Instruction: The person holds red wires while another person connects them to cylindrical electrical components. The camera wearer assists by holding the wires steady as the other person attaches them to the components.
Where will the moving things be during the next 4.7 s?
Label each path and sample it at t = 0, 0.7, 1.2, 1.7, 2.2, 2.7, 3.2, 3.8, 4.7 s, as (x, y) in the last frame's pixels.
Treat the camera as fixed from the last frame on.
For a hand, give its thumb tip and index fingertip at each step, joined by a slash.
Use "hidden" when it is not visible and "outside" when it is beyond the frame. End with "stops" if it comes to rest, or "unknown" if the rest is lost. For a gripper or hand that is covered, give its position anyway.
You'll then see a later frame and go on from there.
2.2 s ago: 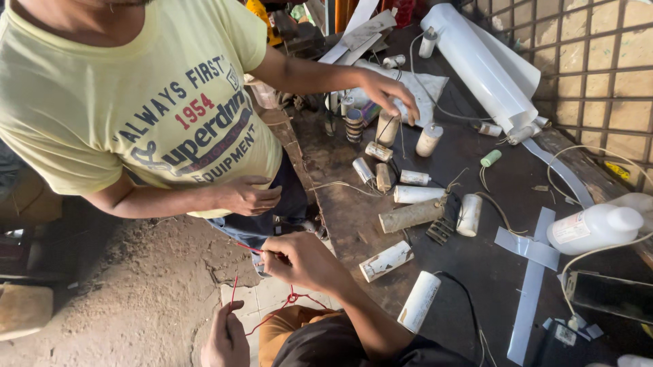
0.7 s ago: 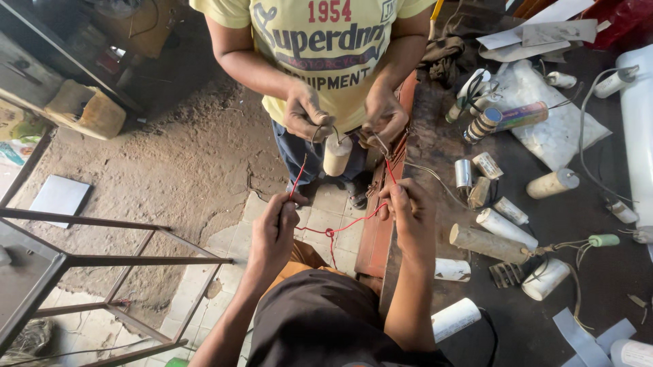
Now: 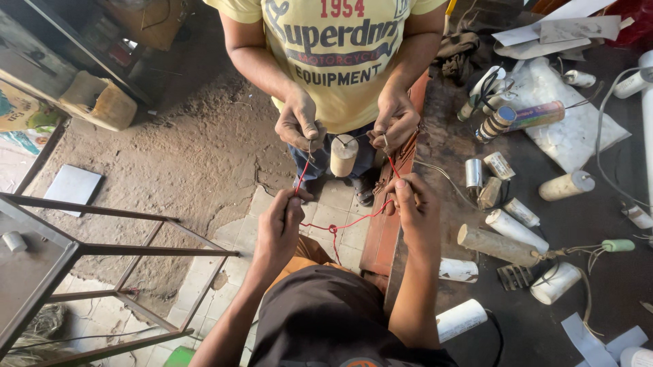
knotted pair of red wires: (333, 228) (318, 240) (329, 242) (320, 236) (313, 236) (233, 206) (255, 248) (265, 227) (286, 227)
left hand: (296, 201)/(305, 197) (297, 200)/(303, 192) (303, 207)/(309, 199) (297, 210)/(304, 205) (285, 205)/(295, 202) (231, 227)/(243, 221) (221, 245)/(233, 237) (231, 237)/(240, 230) (239, 233)/(250, 226)
right hand: (399, 181)/(388, 191) (388, 181)/(382, 190) (367, 148)/(366, 157) (388, 177)/(380, 186) (396, 186)/(385, 193) (283, 189)/(274, 190) (321, 220)/(309, 217) (324, 216)/(312, 215) (325, 212)/(315, 210)

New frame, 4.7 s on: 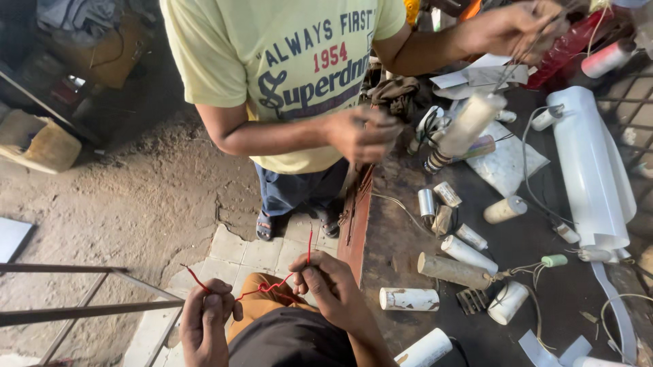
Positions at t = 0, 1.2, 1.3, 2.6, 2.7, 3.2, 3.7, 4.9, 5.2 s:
knotted pair of red wires: (263, 287) (277, 282) (277, 283) (280, 291) (281, 287) (278, 283) (272, 280) stops
left hand: (212, 296)/(223, 287) (229, 288)/(239, 280) (231, 289)/(241, 280) (256, 271)/(270, 269) (255, 269)/(269, 268) (255, 261)/(268, 261) (265, 259)/(276, 260) (262, 255)/(273, 254) (262, 253)/(272, 253)
right hand: (305, 270)/(294, 268) (315, 260)/(302, 257) (315, 258)/(302, 255) (338, 247)/(325, 252) (339, 243)/(327, 251) (350, 237)/(338, 246) (332, 239)/(323, 246) (325, 234)/(314, 240) (324, 234)/(314, 240)

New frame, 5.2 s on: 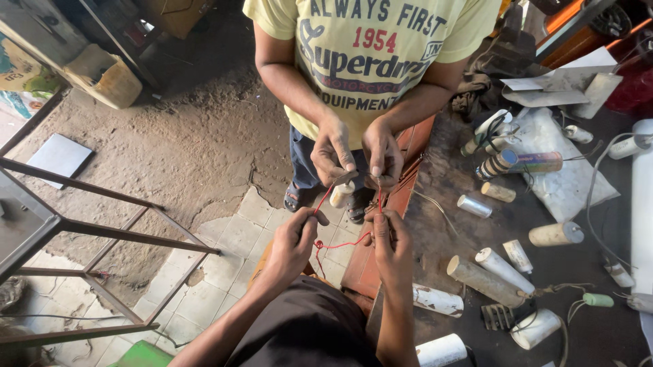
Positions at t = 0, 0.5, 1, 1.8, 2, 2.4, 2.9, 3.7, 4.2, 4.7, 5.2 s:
knotted pair of red wires: (319, 245) (333, 250) (329, 251) (333, 253) (348, 259) (329, 258) (320, 260) (320, 256) (322, 254) (342, 262) (343, 253)
left hand: (315, 220)/(324, 222) (327, 217)/(335, 214) (319, 223)/(326, 223) (323, 226)/(333, 222) (338, 230)/(349, 227) (322, 233)/(333, 228) (321, 233)/(331, 232) (318, 233)/(329, 231) (319, 232)/(330, 231) (319, 237)/(329, 237) (316, 229)/(329, 240)
right hand: (379, 215)/(366, 220) (386, 204)/(374, 209) (381, 216)/(370, 220) (372, 210)/(363, 213) (359, 202)/(352, 207) (374, 222)/(363, 226) (371, 222)/(360, 225) (371, 219)/(361, 223) (373, 219)/(362, 222) (434, 233)/(419, 237) (406, 234)/(391, 240)

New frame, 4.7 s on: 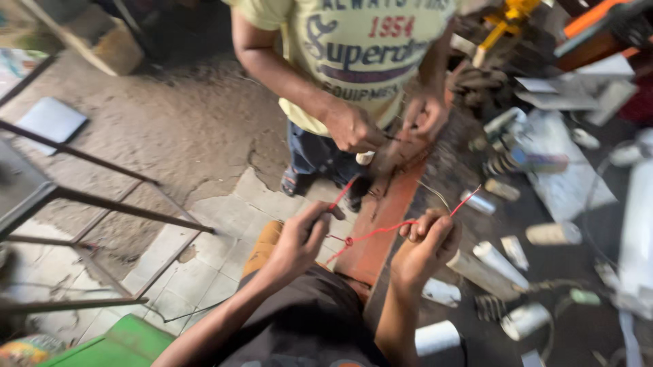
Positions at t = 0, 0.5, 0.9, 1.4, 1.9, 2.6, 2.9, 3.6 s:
knotted pair of red wires: (349, 242) (350, 233) (349, 233) (354, 234) (348, 232) (322, 223) stops
left hand: (327, 215)/(337, 216) (323, 207)/(335, 219) (307, 210)/(315, 227) (325, 223)/(336, 235) (318, 222)/(331, 237) (309, 206)/(316, 225) (311, 204)/(318, 223) (318, 207)/(323, 224)
right hand: (445, 218)/(429, 221) (416, 217)/(399, 223) (413, 220)/(408, 236) (419, 217)/(412, 233) (419, 214)/(408, 224) (393, 203)/(386, 216) (391, 199)/(383, 212) (388, 201)/(380, 214)

